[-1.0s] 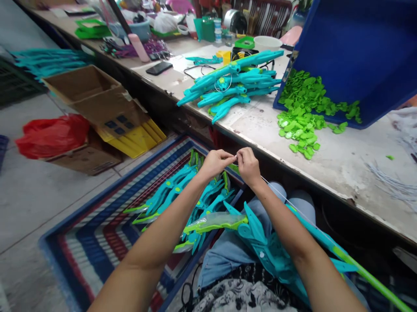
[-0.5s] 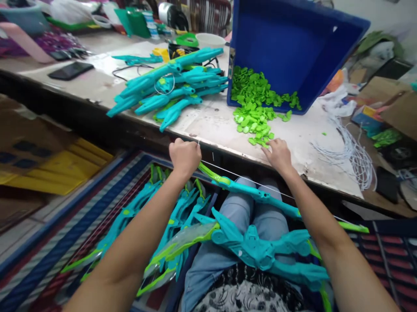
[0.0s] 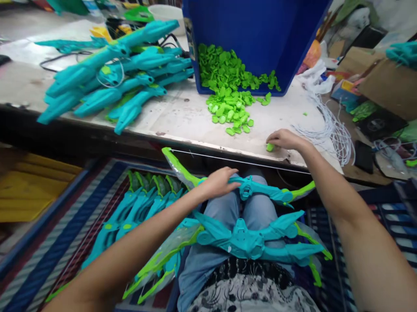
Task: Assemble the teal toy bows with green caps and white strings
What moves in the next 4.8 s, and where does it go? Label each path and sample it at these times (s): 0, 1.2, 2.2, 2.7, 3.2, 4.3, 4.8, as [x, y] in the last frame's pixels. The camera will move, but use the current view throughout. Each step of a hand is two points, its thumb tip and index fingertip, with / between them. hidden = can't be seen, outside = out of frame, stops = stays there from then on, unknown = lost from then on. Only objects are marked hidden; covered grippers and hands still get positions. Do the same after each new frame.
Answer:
teal toy bow: [246, 188] [253, 189] outside [164, 232] [159, 229] hidden hidden
teal toy bow: [241, 236] [241, 236] [241, 236] [241, 236] [240, 236] [245, 189] [245, 190]
green plastic cap: [270, 147] [251, 190] hidden hidden hidden hidden hidden
white string: [241, 162] [246, 162] [22, 292] [149, 247] [164, 220] hidden hidden
left hand: [236, 182]/[237, 172] [252, 190]/[248, 186] [110, 254]/[100, 255] [176, 230]/[171, 231] [156, 221]/[158, 223] [246, 195]/[244, 177] [248, 186]/[245, 183]
right hand: [269, 142]/[264, 144] [248, 195]/[250, 190] [254, 218]/[250, 209] [245, 243]/[241, 223] [251, 261]/[243, 250] [259, 139]/[256, 139] [267, 147]/[263, 147]

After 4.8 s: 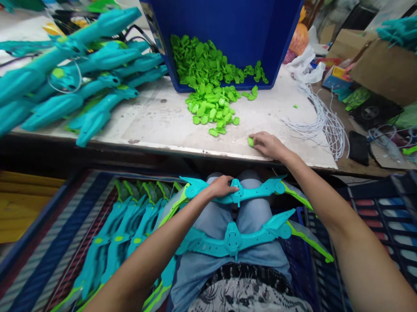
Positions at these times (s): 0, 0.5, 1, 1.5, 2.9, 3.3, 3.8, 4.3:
teal toy bow: [232, 241] [232, 241] [232, 241] [232, 241] [240, 233] [238, 232] [238, 228] [234, 235]
green plastic cap: [251, 141] [235, 192] [236, 192] [235, 194] [236, 191] [236, 191] [236, 191] hidden
left hand: [238, 189]/[235, 185] [240, 183]/[237, 187] [241, 189]/[236, 183] [236, 187]/[233, 185] [244, 223]/[241, 225] [243, 223]/[241, 224] [241, 223]/[239, 219] [185, 195]/[182, 194]
right hand: [255, 145]/[252, 146] [237, 196]/[233, 196] [234, 197]/[235, 180] [232, 178]/[231, 174] [244, 239]/[239, 232] [243, 234]/[238, 228] [239, 233]/[237, 212] [196, 188]/[200, 182]

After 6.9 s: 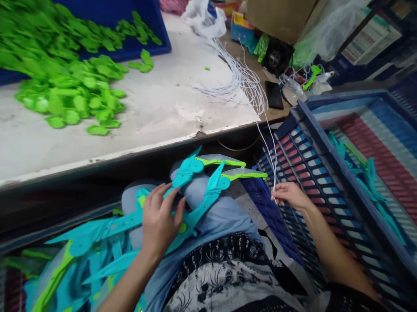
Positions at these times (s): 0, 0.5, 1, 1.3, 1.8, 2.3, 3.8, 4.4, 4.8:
teal toy bow: [182, 230] [182, 230] [186, 227] [186, 227] [185, 227] [184, 229] [179, 238] stops
green plastic cap: [183, 227] [183, 227] [185, 224] [185, 224] [185, 224] [184, 224] [176, 238] stops
white string: [262, 134] [273, 137] [268, 137] [263, 135] [261, 133] [261, 137] hidden [223, 230] [223, 230]
white string: [269, 130] [282, 133] [275, 134] [270, 132] [268, 128] [269, 123] [270, 121] [270, 119] [266, 118]
left hand: [187, 198]/[186, 190] [260, 191]/[259, 194] [263, 184]/[263, 185] [263, 184]/[264, 184] [264, 183]/[265, 185] [266, 182]/[268, 185] unknown
right hand: [270, 190]/[273, 192] [272, 177]/[271, 180] [274, 180]/[272, 180] [273, 181]/[270, 182] [271, 182]/[268, 183] [271, 179]/[268, 178] [267, 178]/[268, 180] [249, 166]/[247, 168] [246, 167]/[243, 168]

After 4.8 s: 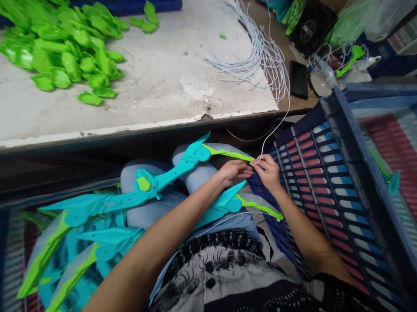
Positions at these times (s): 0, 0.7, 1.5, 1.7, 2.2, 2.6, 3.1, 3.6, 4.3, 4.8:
teal toy bow: [146, 187] [145, 187] [149, 185] [166, 180] [178, 166] [175, 165] [168, 170] [169, 175] [162, 176] [164, 171]
white string: [287, 108] [288, 111] [139, 222] [144, 216] [93, 219] [94, 207] [87, 210] [86, 215] [51, 193] [55, 191]
left hand: [247, 167]/[250, 166] [244, 160]/[245, 162] [5, 265]/[25, 243] [35, 260]/[70, 241] outside outside outside outside outside unknown
right hand: [254, 163]/[250, 163] [247, 159]/[247, 149] [201, 171]/[197, 161] [132, 205]/[115, 197] [150, 180]/[135, 180] [147, 182]/[134, 180] [147, 186]/[135, 182] outside outside outside

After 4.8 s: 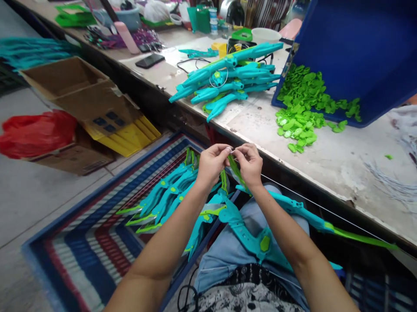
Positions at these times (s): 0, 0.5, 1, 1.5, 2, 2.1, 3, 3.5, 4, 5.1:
teal toy bow: [292, 206] [294, 207] [297, 208] [295, 211] [296, 206] [300, 206] [297, 211] stops
green plastic cap: hidden hidden hidden hidden [304, 156] [312, 166] [297, 210] [297, 212] [292, 211] [297, 209]
white string: [275, 275] [275, 275] [275, 275] [275, 275] [275, 275] [275, 275] [275, 275] [275, 275] [275, 275] [243, 269]
white string: [313, 203] [315, 204] [322, 205] [314, 219] [290, 182] [296, 184] [286, 176] [287, 177] [284, 176] [298, 182]
left hand: [232, 148]/[233, 150] [230, 151]/[229, 153] [237, 153]/[237, 152] [242, 153]/[239, 158] [249, 148]/[247, 147] [259, 156]/[257, 152] [301, 205]/[296, 205] [302, 211]/[293, 206] [299, 211]/[292, 204] [208, 274]/[204, 278]
right hand: [236, 150]/[233, 152] [233, 154]/[229, 149] [239, 151]/[235, 152] [258, 147]/[255, 148] [307, 157]/[302, 152] [315, 164]/[311, 160] [296, 216]/[294, 209] [294, 214]/[297, 206] [289, 212]/[299, 196] [229, 232]/[229, 209]

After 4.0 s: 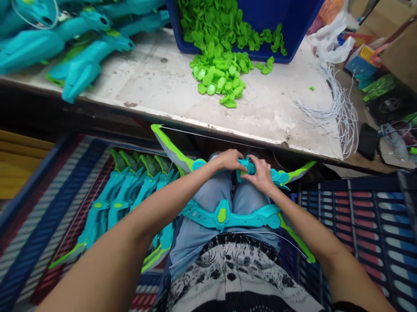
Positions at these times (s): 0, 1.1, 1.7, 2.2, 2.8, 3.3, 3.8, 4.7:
teal toy bow: [222, 217] [225, 213] [221, 218] [233, 214] [232, 215] [221, 229] [210, 260] [192, 265]
white string: [254, 231] [222, 233] [240, 240] [217, 244] [210, 239] [207, 239] [210, 249] [214, 248]
white string: [228, 141] [242, 143] stops
left hand: [247, 171]/[242, 166] [175, 270]/[174, 273] [161, 261]/[174, 244] [57, 256]/[76, 251] [64, 230]/[82, 226] [60, 226]/[71, 218] [57, 236]/[82, 220] [50, 218]/[73, 212]
right hand: [240, 174]/[246, 156] [182, 223]/[174, 202] [174, 219]/[161, 201] [174, 221]/[168, 205] [171, 223]/[168, 205] [171, 225]/[167, 207] [96, 217]/[94, 211] [69, 245]/[71, 251]

